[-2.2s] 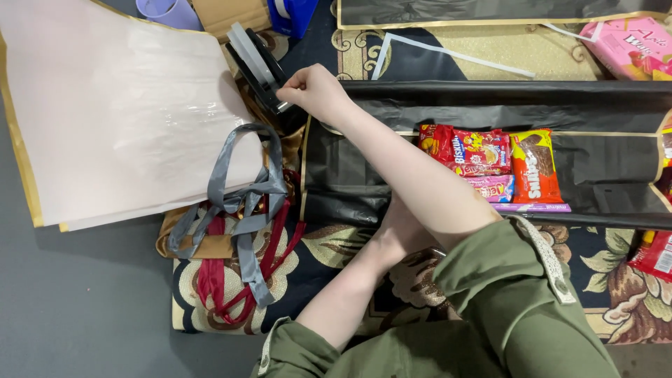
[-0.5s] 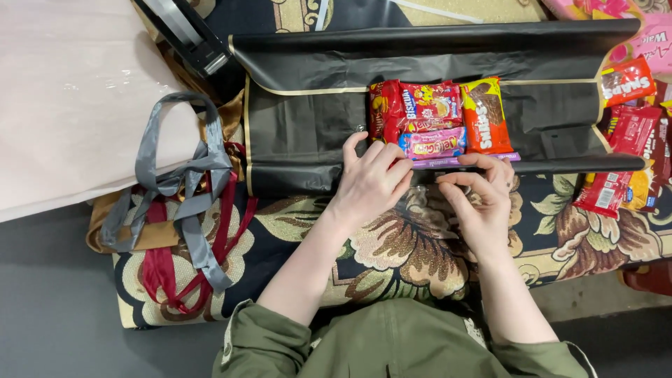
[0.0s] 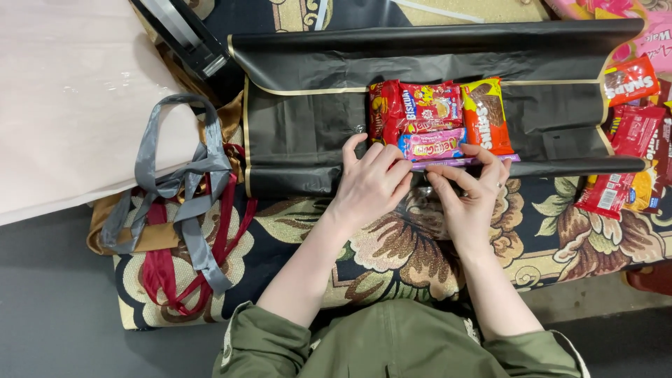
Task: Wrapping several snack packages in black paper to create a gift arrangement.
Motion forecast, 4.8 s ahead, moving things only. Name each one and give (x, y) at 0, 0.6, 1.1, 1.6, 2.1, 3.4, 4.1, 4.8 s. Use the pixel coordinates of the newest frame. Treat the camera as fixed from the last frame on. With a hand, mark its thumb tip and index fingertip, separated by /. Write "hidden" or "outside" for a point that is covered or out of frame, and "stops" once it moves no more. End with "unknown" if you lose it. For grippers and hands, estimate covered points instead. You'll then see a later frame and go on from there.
left hand: (409, 169)/(405, 168) (410, 170)/(406, 167) (410, 176)/(404, 164) (416, 178)/(405, 167) (421, 178)/(406, 171) (414, 169)/(407, 162) (414, 170)/(408, 164) (417, 174)/(413, 162)
right hand: (432, 173)/(434, 168) (425, 168)/(429, 156) (439, 171)/(443, 169) (434, 178)/(443, 155) (438, 174)/(448, 147) (450, 174)/(437, 164) (431, 165)/(436, 157) (455, 181)/(467, 150)

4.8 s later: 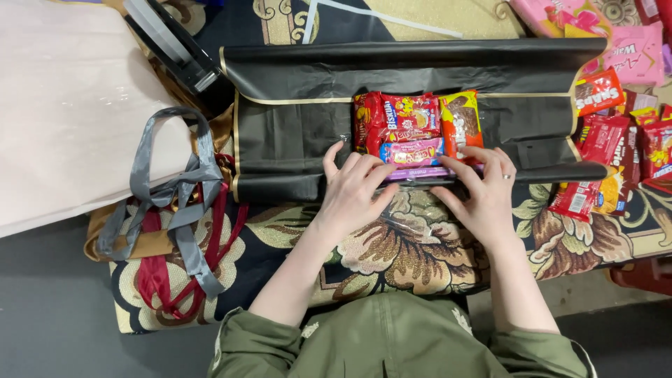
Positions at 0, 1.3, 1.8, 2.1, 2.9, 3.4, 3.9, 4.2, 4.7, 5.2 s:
piece of clear tape: hidden hidden hidden hidden hidden (208, 83) (216, 106) (449, 168) (483, 180) (480, 170)
left hand: (397, 181)/(392, 169) (387, 178)/(391, 176) (389, 179)/(390, 177) (389, 179)/(388, 181) (188, 76)/(182, 99) (204, 90)/(203, 115) (212, 108)/(220, 116) (441, 169)/(443, 172) (475, 185)/(477, 187) (452, 176)/(456, 168)
right hand: (434, 187)/(443, 158) (420, 171)/(428, 170) (419, 185)/(423, 175) (413, 181)/(416, 177) (438, 185)/(434, 174) (432, 188)/(427, 179) (483, 174)/(480, 163) (476, 177)/(475, 159) (486, 181)/(488, 179) (502, 171)/(503, 168)

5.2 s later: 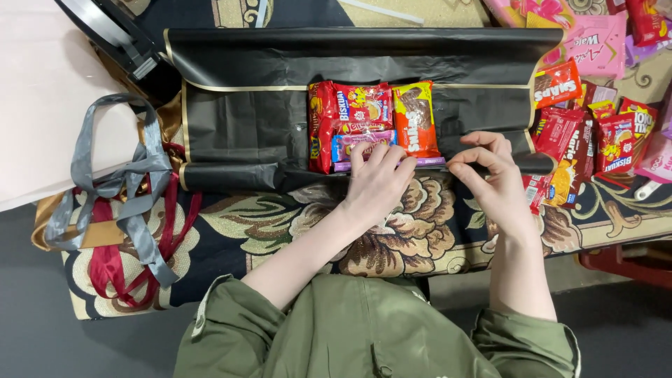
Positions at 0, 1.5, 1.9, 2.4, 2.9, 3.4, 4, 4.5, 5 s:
piece of clear tape: (433, 165) (428, 174) (437, 172) (443, 188) (436, 172) (431, 167) (425, 166) hidden hidden
left hand: (408, 169)/(411, 162) (415, 169)/(407, 165) (422, 175)/(422, 168) (438, 183)/(440, 181) (429, 181)/(431, 182) (428, 177)/(430, 181) (397, 200)/(404, 197) (294, 154)/(295, 149) (321, 141)/(315, 130)
right hand: (452, 167)/(453, 164) (442, 179)/(441, 175) (461, 178)/(454, 180) (457, 190)/(452, 193) (440, 164)/(440, 161) (433, 159)/(440, 157) (431, 165)/(428, 165) (380, 159)/(376, 148) (341, 130)/(336, 126)

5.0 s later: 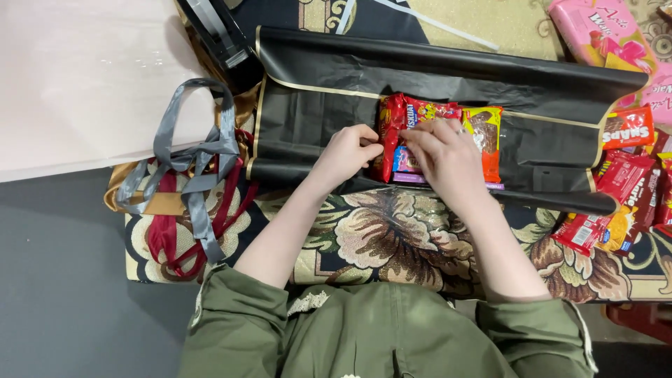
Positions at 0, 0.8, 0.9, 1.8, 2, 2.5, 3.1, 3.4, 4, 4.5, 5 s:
strip of clear tape: hidden hidden hidden hidden hidden hidden hidden hidden hidden (420, 120) (422, 106)
left hand: (384, 149)/(377, 138) (372, 131)/(380, 122) (369, 127)/(377, 117) (371, 128)/(375, 120) (374, 126)/(379, 119) (395, 145)/(379, 120) (398, 145)/(392, 128) (394, 140)/(384, 125) (388, 142)/(380, 121) (383, 144)/(375, 125) (370, 112)/(360, 86)
right hand: (409, 142)/(405, 137) (395, 138)/(392, 108) (395, 137)/(392, 109) (386, 142)/(382, 106) (386, 142)/(382, 104) (395, 122)/(390, 84) (404, 139)/(406, 128) (401, 139)/(406, 130) (407, 139)/(409, 133) (432, 125)/(431, 124) (436, 116)/(434, 110)

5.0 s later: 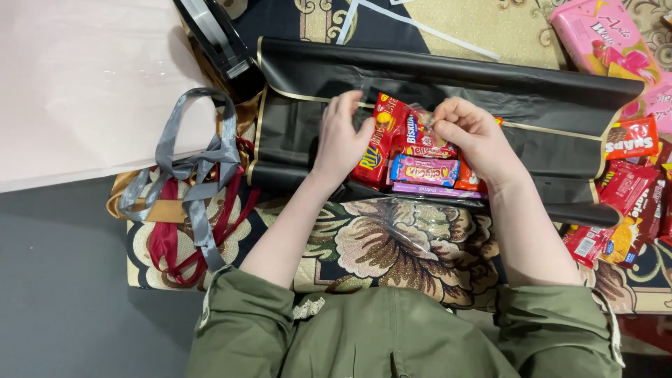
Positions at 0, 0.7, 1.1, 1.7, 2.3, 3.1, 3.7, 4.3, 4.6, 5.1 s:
black wrapping paper with gold trim: (433, 133) (433, 133) (433, 133) (433, 133) (433, 133) (433, 133) (433, 133) (433, 133) (450, 135) (452, 132)
red Ritz cracker packet: (379, 141) (382, 146) (380, 144) (389, 140) (396, 148) (401, 147) (410, 152) (405, 156) stops
bundle of colorful snack packets: (442, 155) (442, 155) (442, 155) (442, 155) (453, 153) (455, 153) (462, 154) (463, 155) (469, 155) (469, 155)
strip of clear tape: (422, 117) (412, 107) (400, 81) (401, 74) (399, 81) (433, 73) (520, 133) (524, 131) (508, 132) (480, 134)
left hand: (371, 122)/(361, 96) (384, 112)/(376, 107) (386, 114)/(385, 102) (390, 162)/(381, 143) (402, 168)/(384, 143) (397, 156)/(388, 133) (397, 168)/(394, 147) (397, 181)/(397, 170) (387, 182)/(393, 137) (395, 181)/(397, 134)
right hand: (436, 127)/(435, 121) (418, 131)/(426, 121) (403, 119)/(413, 97) (397, 105)/(410, 85) (391, 117)/(405, 91) (442, 91)/(448, 71) (517, 152)/(527, 140) (518, 151)/(536, 135) (441, 171)/(452, 145) (400, 201)/(393, 186)

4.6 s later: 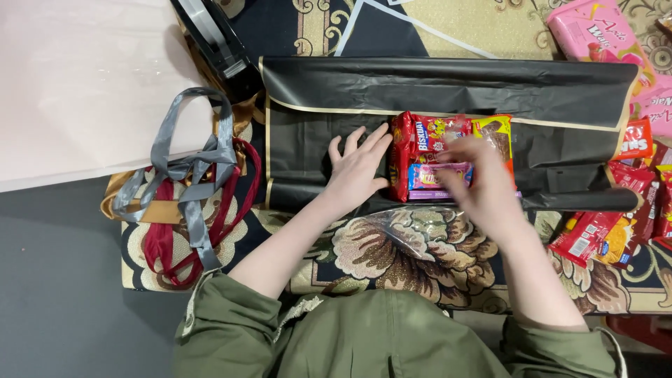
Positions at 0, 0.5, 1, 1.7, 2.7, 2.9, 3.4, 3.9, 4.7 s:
strip of clear tape: (503, 134) (476, 135) (447, 137) (407, 146) (390, 146) (388, 147) (385, 142) (378, 144) (393, 152)
left hand: (383, 182)/(389, 138) (391, 182)/(394, 135) (391, 184)/(393, 137) (394, 186)/(394, 137) (386, 150)/(387, 148) (383, 146)/(386, 147) (378, 138)/(381, 136) (359, 140)/(361, 144) (389, 162)/(384, 160)
right hand: (436, 173)/(448, 146) (396, 203)/(389, 187) (452, 148)/(450, 139) (411, 153)/(412, 146) (397, 148)/(399, 152) (395, 149)/(399, 152) (398, 151)/(398, 142) (401, 149)/(399, 140) (402, 156)/(403, 152)

